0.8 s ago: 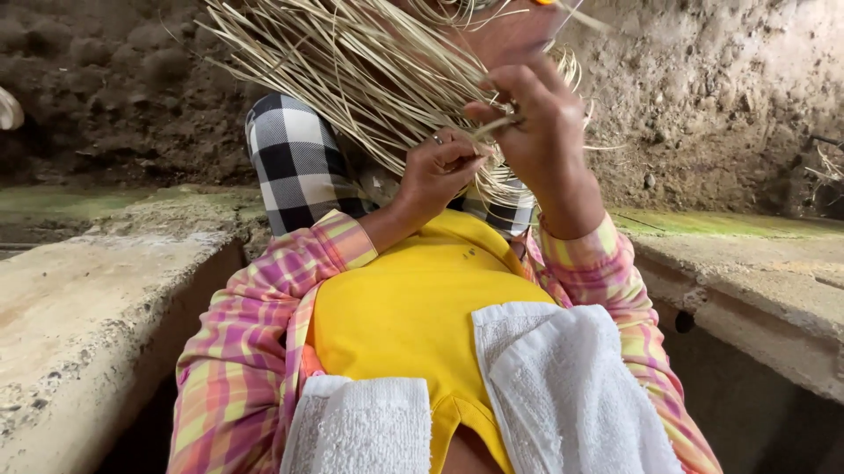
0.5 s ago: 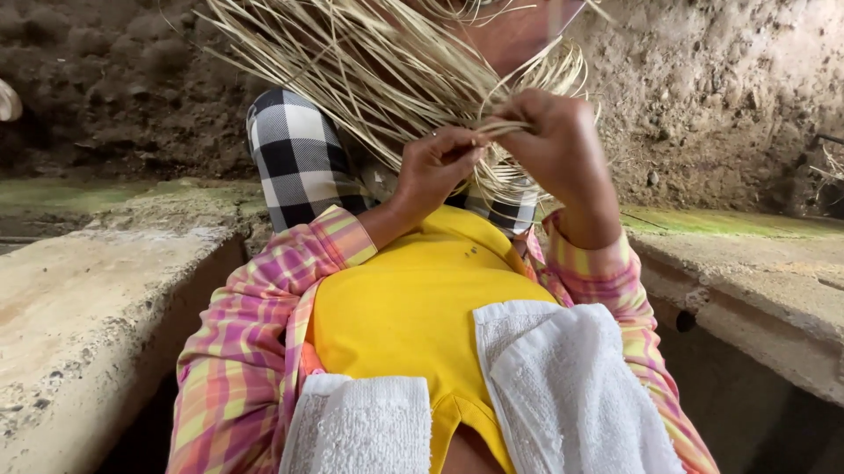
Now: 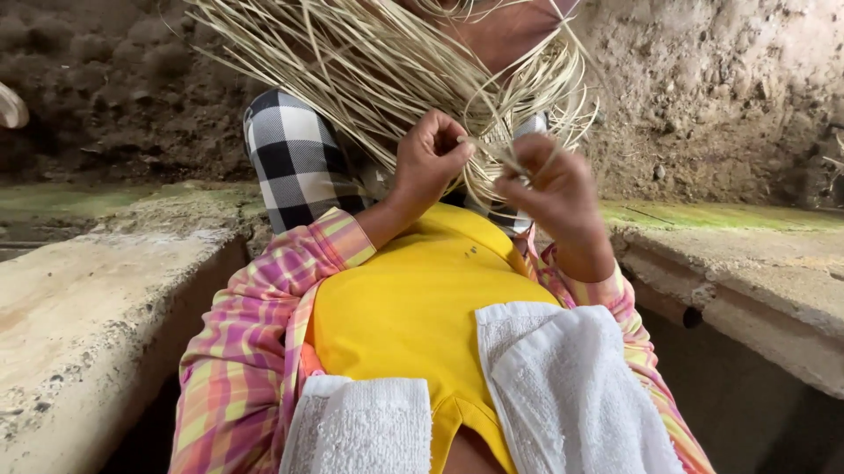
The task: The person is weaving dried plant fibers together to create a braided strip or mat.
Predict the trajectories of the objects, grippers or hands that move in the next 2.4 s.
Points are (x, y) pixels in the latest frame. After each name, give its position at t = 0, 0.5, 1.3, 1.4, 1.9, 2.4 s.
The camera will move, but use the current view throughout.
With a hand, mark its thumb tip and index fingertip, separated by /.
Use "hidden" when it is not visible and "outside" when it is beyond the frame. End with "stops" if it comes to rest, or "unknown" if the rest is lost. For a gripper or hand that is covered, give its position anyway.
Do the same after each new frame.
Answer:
left hand: (471, 143)/(462, 137) (476, 142)/(477, 134) (476, 144)/(481, 135) (478, 143)/(480, 135) (471, 144)/(464, 126) (466, 147)/(448, 127)
right hand: (497, 181)/(504, 167) (492, 167)/(492, 170) (495, 141)/(503, 126) (484, 137)/(491, 125) (488, 182)/(488, 169) (636, 86)/(777, 20)

